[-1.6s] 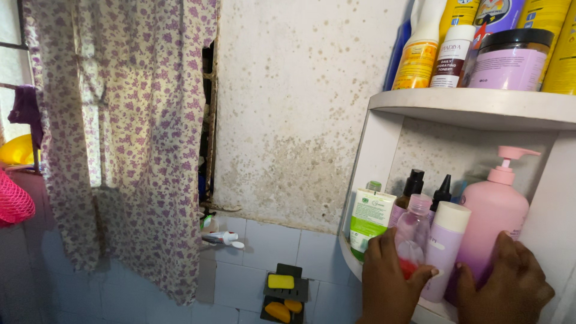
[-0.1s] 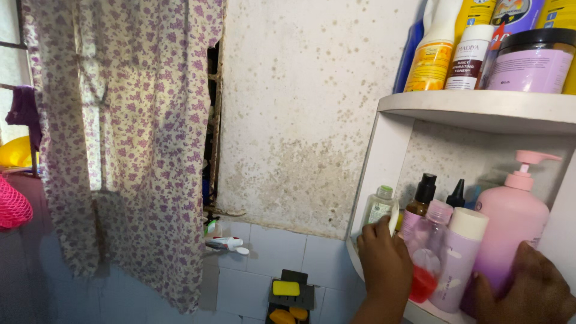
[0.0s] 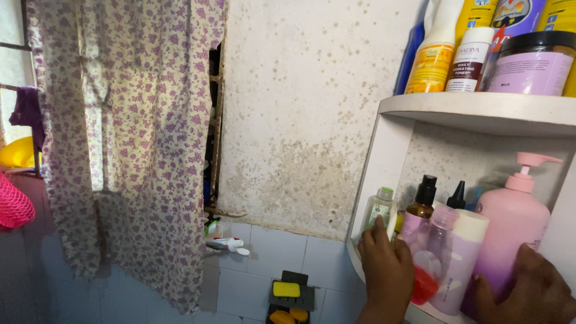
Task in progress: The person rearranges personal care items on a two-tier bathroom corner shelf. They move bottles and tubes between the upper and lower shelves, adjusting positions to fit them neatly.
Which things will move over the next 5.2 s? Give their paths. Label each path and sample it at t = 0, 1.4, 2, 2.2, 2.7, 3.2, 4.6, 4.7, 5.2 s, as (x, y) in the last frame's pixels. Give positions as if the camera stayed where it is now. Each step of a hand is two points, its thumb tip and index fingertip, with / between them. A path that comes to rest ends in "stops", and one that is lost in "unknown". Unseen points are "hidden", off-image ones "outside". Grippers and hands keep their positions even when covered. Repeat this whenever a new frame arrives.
green and white Simple tube: (391, 222) (391, 230) (379, 234) stops
clear bottle of red liquid with pink cap: (431, 254) (431, 254) (443, 244) (444, 250) (409, 245) (413, 283) (379, 284) (378, 284) (373, 277)
lilac bottle with white cap: (461, 261) (461, 261) (461, 261) (461, 261) (461, 261) (447, 263) (405, 250) (403, 250) (407, 256)
large pink and purple pump bottle: (508, 240) (510, 244) (522, 241) (522, 244) (520, 266) stops
left hand: (400, 241)/(380, 218) (399, 249)/(380, 244) (476, 278)/(423, 226) (468, 275)/(420, 224) (437, 252)/(402, 225) (438, 277)/(420, 255) (401, 282)/(382, 251) (400, 281)/(380, 252) (397, 271)/(376, 246)
right hand: (481, 274)/(517, 251) (484, 284)/(529, 255) (481, 285)/(547, 251) (486, 291)/(550, 255) (456, 291)/(501, 271) (435, 293)/(458, 279) (399, 277)/(418, 263) (397, 278)/(415, 263) (409, 269)/(426, 257)

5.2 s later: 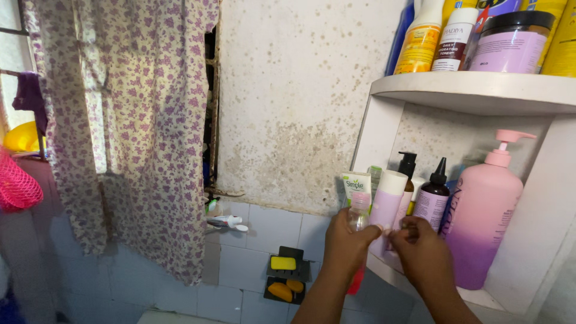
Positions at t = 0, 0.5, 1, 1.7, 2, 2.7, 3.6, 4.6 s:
clear bottle of red liquid with pink cap: (357, 236) (384, 227) (386, 232) (388, 241) (391, 240) (391, 247) (523, 226) (464, 238)
lilac bottle with white cap: (385, 212) (417, 195) stops
large pink and purple pump bottle: (480, 221) (480, 222) (484, 218) (482, 220) (481, 224) (440, 211) (448, 207) (440, 215)
left hand: (378, 228)/(362, 210) (414, 216)/(399, 199) (415, 222)/(401, 205) (420, 232)/(405, 215) (422, 233)/(405, 218) (419, 235)/(405, 222) (456, 225)/(435, 196) (440, 260)/(407, 214)
right hand: (391, 230)/(407, 220) (455, 212)/(530, 182) (453, 231)/(515, 229) (441, 242)/(511, 237) (441, 246)/(513, 236) (415, 238)/(461, 218) (496, 252)/(565, 230) (448, 263)/(483, 235)

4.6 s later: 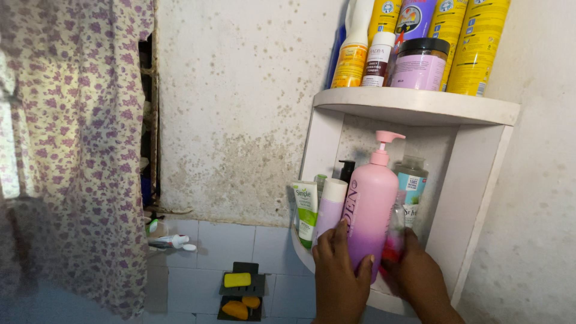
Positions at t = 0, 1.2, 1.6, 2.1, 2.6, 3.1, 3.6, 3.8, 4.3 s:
teal St. Ives bottle: (409, 198) (440, 202) (434, 215) (409, 216) (402, 215) (403, 217) (399, 214) (391, 218) (391, 218)
left hand: (370, 260)/(341, 220) (379, 265)/(348, 226) (377, 267)/(347, 228) (379, 212)/(354, 179) (389, 195)/(366, 163) (389, 198)/(365, 165) (387, 200)/(365, 168) stops
right hand: (381, 261)/(408, 232) (416, 227)/(442, 207) (423, 164)/(425, 138) (409, 178)/(408, 157) (399, 172)/(408, 152) (402, 179)/(413, 170) (392, 162)/(385, 155) (393, 183)/(381, 169) (404, 198)/(395, 193)

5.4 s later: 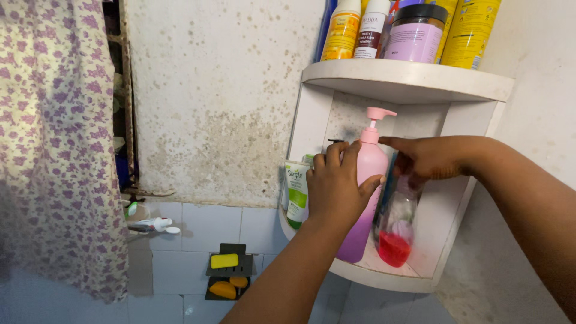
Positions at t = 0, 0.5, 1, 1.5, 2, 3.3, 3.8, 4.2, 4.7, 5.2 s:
lilac bottle with white cap: hidden (327, 173) (326, 189) (330, 191) (338, 191) (336, 202) stops
amber bottle with black pump: (335, 150) (335, 150) (335, 150) (335, 150) (335, 150) (321, 188) (320, 191) (337, 143) stops
dark nozzle bottle with lilac label: hidden hidden (344, 150) (344, 150) (344, 150) (344, 150) (344, 150) (355, 155) hidden hidden
left hand: (380, 180)/(357, 142) (337, 167)/(319, 144) (339, 198)/(303, 177) (341, 202)/(316, 188) (344, 204)/(325, 184) (337, 148)/(327, 148) (341, 144)/(320, 126) (368, 141)/(368, 127) (362, 150)/(364, 146) (361, 144)/(367, 141)
right hand: (412, 191)/(382, 151) (356, 160)/(372, 128) (375, 149)/(387, 139) (383, 137)/(388, 138) (379, 142)/(380, 153) (382, 145)/(384, 157) (384, 145)/(385, 155) (384, 146)/(380, 152) stops

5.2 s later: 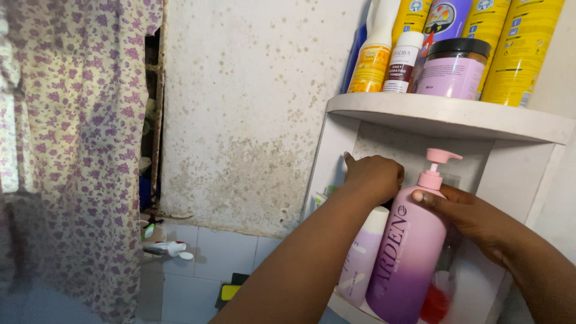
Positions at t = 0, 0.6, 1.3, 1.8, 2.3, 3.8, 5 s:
large pink and purple pump bottle: (407, 252) (415, 242) (504, 153) stops
small toner bottle with white cap: (402, 63) (402, 63) (402, 63) (405, 51) (408, 36) (452, 46) (458, 39)
lilac jar with black lid: (452, 70) (452, 70) (452, 70) (473, 67) (485, 62) (516, 44) (516, 44)
white spray bottle with orange label: (373, 52) (373, 52) (373, 52) (373, 52) (373, 52) (373, 52) (395, 10)
left hand: (392, 186)/(399, 184) (388, 191)/(392, 179) outside (501, 30)/(448, 19) (526, 40)/(473, 18) (471, 37)/outside (419, 48)/(365, 34)
right hand: (418, 191)/(410, 198) (417, 198)/(417, 202) outside (524, 35)/outside outside outside/(555, 10) outside/(547, 13)

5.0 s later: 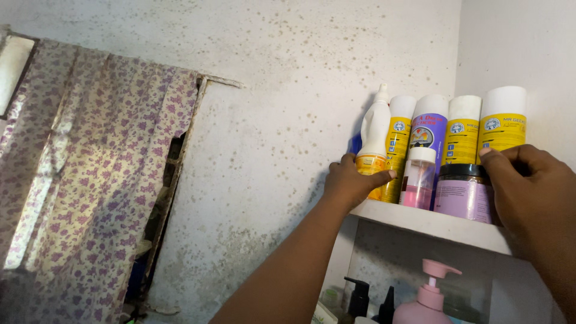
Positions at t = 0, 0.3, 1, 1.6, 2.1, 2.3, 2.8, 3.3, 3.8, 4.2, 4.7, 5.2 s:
white spray bottle with orange label: (373, 144) (381, 143) (389, 146) (389, 146) (389, 146) (389, 146) (389, 146) (389, 146) (389, 146) (389, 146) (389, 133) (389, 134)
left hand: (394, 177)/(352, 159) (406, 177)/(360, 164) (370, 154)/(345, 148) (356, 180)/(345, 172) (359, 185)/(345, 174) (356, 181)/(341, 171) (367, 171)/(338, 166) (365, 164)/(339, 163) (366, 172)/(348, 174) (371, 145)/(347, 140) (394, 176)/(395, 138) (395, 176)/(407, 150)
right hand: (487, 149)/(486, 163) (485, 152)/(486, 165) (452, 159)/(471, 169) (465, 151)/(475, 161) (463, 152)/(473, 161) (463, 153)/(474, 163) (466, 152)/(477, 163) (466, 152)/(474, 166) (465, 152)/(475, 163) (466, 157)/(484, 165) (446, 170)/(461, 165) (448, 163)/(477, 142)

